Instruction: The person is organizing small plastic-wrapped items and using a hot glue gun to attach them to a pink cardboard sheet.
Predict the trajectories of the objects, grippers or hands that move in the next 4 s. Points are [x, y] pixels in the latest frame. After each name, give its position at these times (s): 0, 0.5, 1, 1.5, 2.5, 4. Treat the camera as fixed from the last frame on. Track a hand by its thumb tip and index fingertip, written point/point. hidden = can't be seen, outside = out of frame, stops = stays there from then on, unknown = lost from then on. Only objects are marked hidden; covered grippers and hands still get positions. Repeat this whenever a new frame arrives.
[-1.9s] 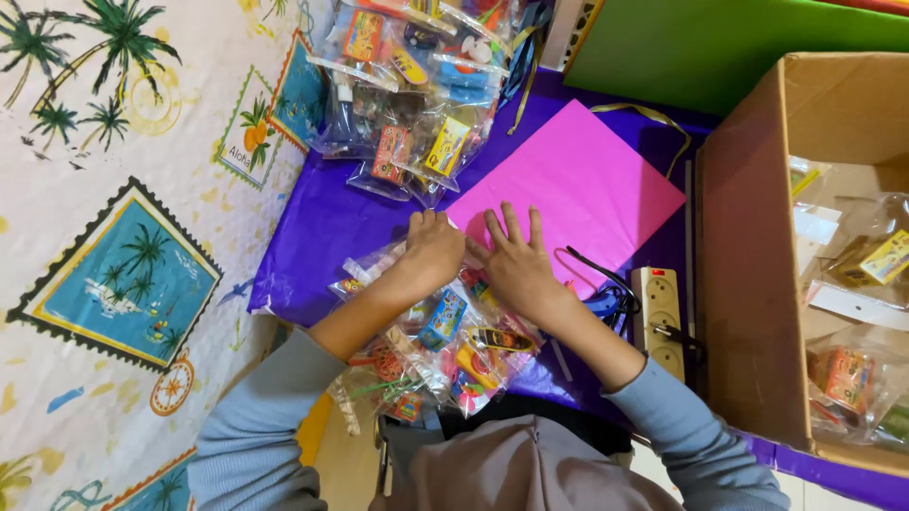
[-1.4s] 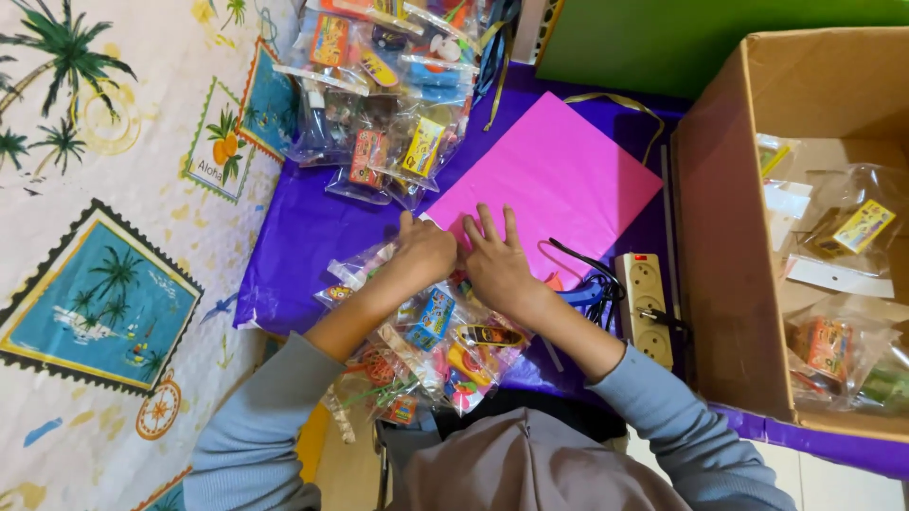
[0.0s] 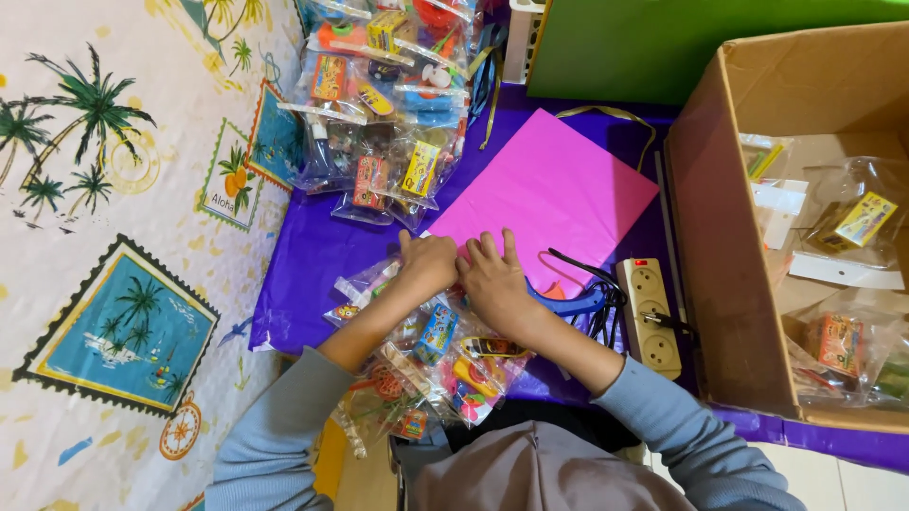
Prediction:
left hand: [452, 267]/[446, 266] [451, 281]/[450, 273] [454, 279]/[451, 272] [454, 265]/[446, 265] [434, 244]/[425, 240] [458, 274]/[449, 278]
right hand: [476, 285]/[467, 266] [480, 283]/[474, 269] [477, 281]/[475, 270] [470, 281]/[475, 276] [484, 287]/[473, 284] [562, 300]/[539, 285]

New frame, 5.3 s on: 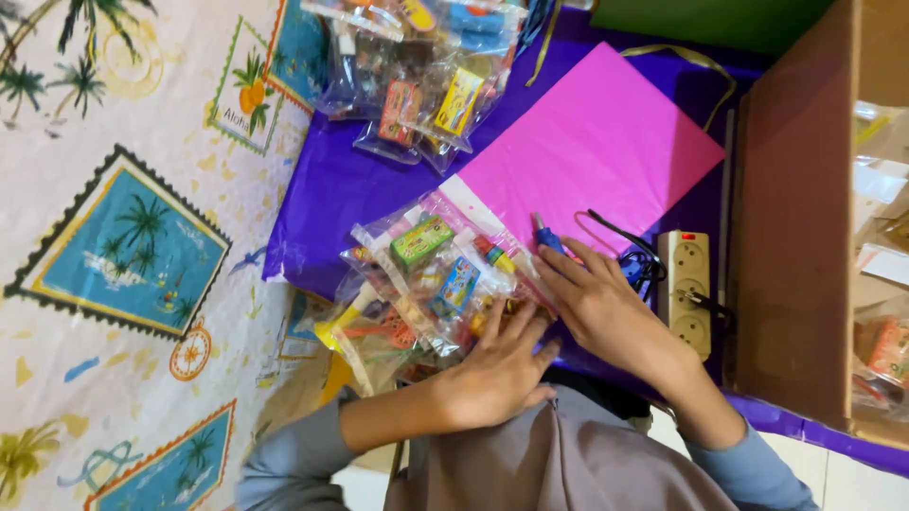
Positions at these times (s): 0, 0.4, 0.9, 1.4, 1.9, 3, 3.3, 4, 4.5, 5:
packet with red, white and yellow fish toy: hidden hidden hidden hidden hidden hidden hidden hidden [865, 300] outside
packet with yellow toy camera: hidden hidden outside outside hidden hidden [897, 337] outside outside outside
packet with mini skateboard: hidden hidden hidden hidden hidden hidden hidden [791, 285] [837, 242] [861, 247]
left hand: [554, 393]/[559, 338] [607, 360]/[640, 292] [733, 354]/[808, 276] [799, 337]/[896, 258] [789, 334]/[867, 269] [768, 327]/[831, 274] [774, 329]/[830, 273] [779, 323]/[853, 262] [777, 322]/[845, 261] [833, 250]/[841, 190]
right hand: [552, 300]/[534, 262] [671, 356]/[646, 303] [898, 363]/[861, 295] [830, 332]/[789, 273] [823, 335]/[789, 295] [799, 314]/[771, 267] [842, 308]/[818, 276] [847, 337]/[831, 342] [899, 327]/[878, 299] outside

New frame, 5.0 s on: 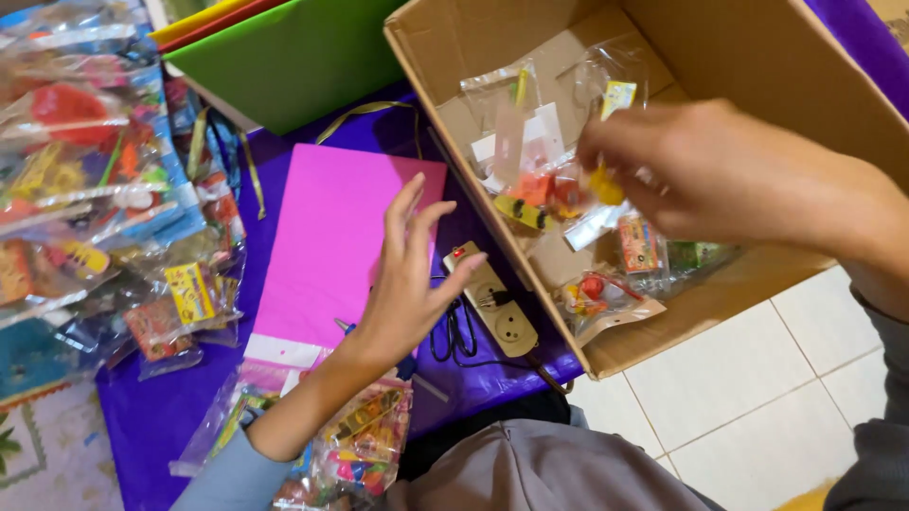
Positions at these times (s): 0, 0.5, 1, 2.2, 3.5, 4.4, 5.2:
packet with red, white and yellow fish toy: [585, 187] [411, 253] [417, 316] [483, 381] [583, 271] [587, 293] [539, 212]
left hand: [478, 258]/[454, 209] [431, 292]/[425, 245] [436, 346]/[412, 312] [484, 400]/[472, 397] [517, 380]/[516, 330] [551, 341]/[572, 298] [526, 342]/[566, 308]
right hand: [621, 180]/[591, 172] [463, 290]/[419, 237] [459, 348]/[424, 298] [456, 365]/[455, 346] [577, 282]/[560, 220] [578, 266]/[566, 278] [590, 304]/[545, 260]

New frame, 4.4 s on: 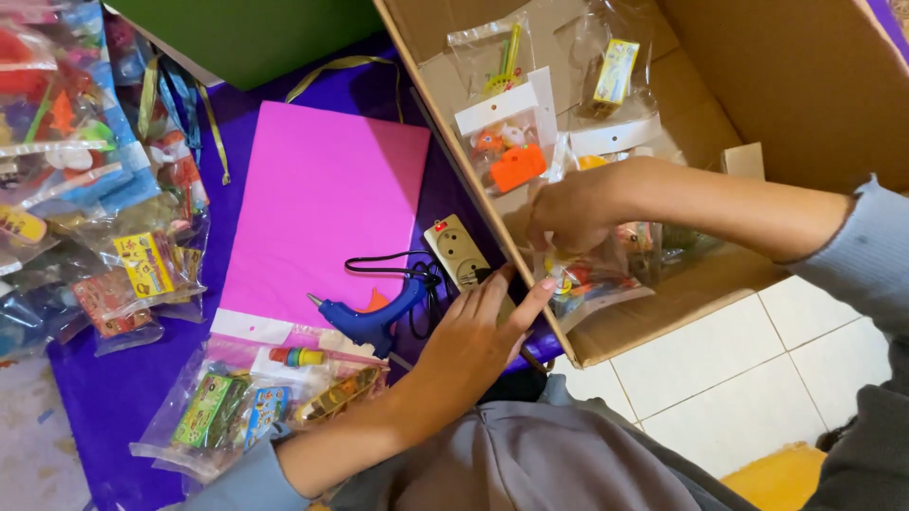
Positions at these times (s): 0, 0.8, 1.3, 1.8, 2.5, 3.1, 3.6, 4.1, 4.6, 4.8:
clear packet of pastel beads: hidden hidden hidden hidden hidden [622, 282] [491, 360] [316, 361] [250, 354] [257, 349]
packet with red, white and yellow fish toy: [568, 273] [521, 185] [521, 185] [521, 185] [521, 185] [521, 185] hidden hidden hidden hidden
packet with red and white toy: [594, 295] [573, 278] [552, 208] [549, 209] [549, 209] [549, 209] hidden hidden hidden hidden
left hand: [528, 323]/[551, 281] [502, 324]/[543, 292] [505, 322]/[548, 291] [511, 317]/[548, 291] [508, 318]/[550, 292] [531, 333]/[552, 287] [495, 406]/[472, 327] [283, 392]/[272, 368] [257, 397]/[228, 397] [257, 389]/[231, 386]
right hand: [561, 245]/[548, 256] [570, 286]/[527, 237] [594, 270]/[573, 256] [603, 276]/[579, 287] [639, 282]/[620, 278] [645, 308]/[630, 313] [512, 359]/[465, 367] [377, 344]/[333, 311] [312, 372]/[317, 372] [301, 357]/[305, 354]

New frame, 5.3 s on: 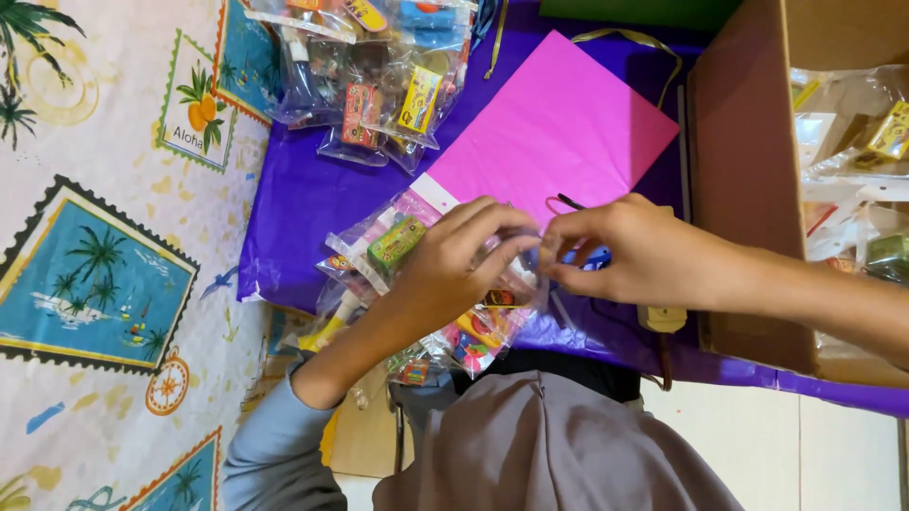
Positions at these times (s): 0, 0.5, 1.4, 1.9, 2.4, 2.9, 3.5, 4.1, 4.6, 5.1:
blue hot glue gun: [571, 258] [571, 258] [531, 192] [491, 160] [501, 155] [494, 164] stops
clear packet of pastel beads: [523, 255] [430, 198] [400, 202] [396, 207] [406, 213] [411, 229] [392, 214] [405, 219] [412, 220] [416, 221]
left hand: [534, 240]/[538, 224] [408, 153]/[416, 155] [394, 150]/[400, 154] [384, 157]/[392, 159] [414, 185]/[417, 191] [417, 198]/[417, 201] [377, 177]/[377, 183] [395, 184]/[397, 193] [401, 183]/[402, 188] [406, 177]/[404, 182]
right hand: [551, 280]/[544, 270] [587, 283]/[571, 262] [535, 224]/[530, 200] [491, 187]/[507, 178] [495, 179]/[501, 174] [490, 191]/[498, 179] [486, 186]/[503, 177] [482, 188]/[492, 173] [486, 188]/[499, 176] [488, 190]/[500, 177]

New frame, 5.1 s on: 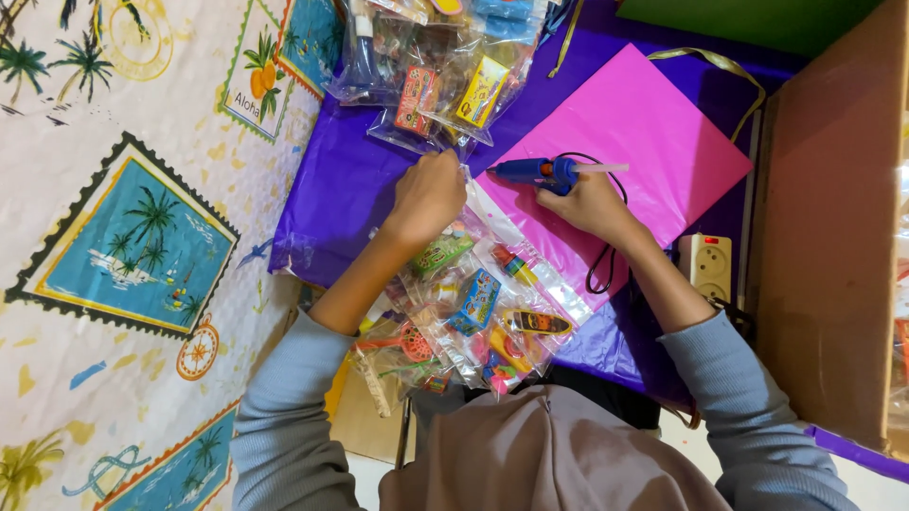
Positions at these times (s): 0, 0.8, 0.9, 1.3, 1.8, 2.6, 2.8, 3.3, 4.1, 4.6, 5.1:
blue hot glue gun: [541, 172] [541, 174] [541, 174] [543, 176] [551, 181] [583, 171] [571, 172] [539, 176] [566, 170] [598, 190] [599, 196]
clear packet of pastel beads: [456, 221] [459, 223] [459, 223] [460, 224] [467, 226] [503, 217] [503, 222] [491, 226] [492, 226] [503, 233] hidden
left hand: [453, 175]/[449, 179] [461, 175]/[454, 176] [460, 175]/[454, 176] [462, 175]/[455, 175] [467, 174]/[460, 176] [502, 171]/[503, 176] [500, 182]/[493, 173] [479, 185]/[484, 187] [480, 187]/[481, 185] [493, 204]/[488, 190] [518, 218]/[507, 215]
right hand: [534, 198]/[549, 186] [535, 200]/[546, 187] [537, 202]/[546, 189] [537, 204]/[547, 192] [545, 211]/[561, 200] [548, 209]/[561, 202] [539, 213]/[548, 201] [535, 208]/[538, 194] [553, 195]/[561, 188] [567, 208]/[581, 217] [578, 217]/[587, 217]

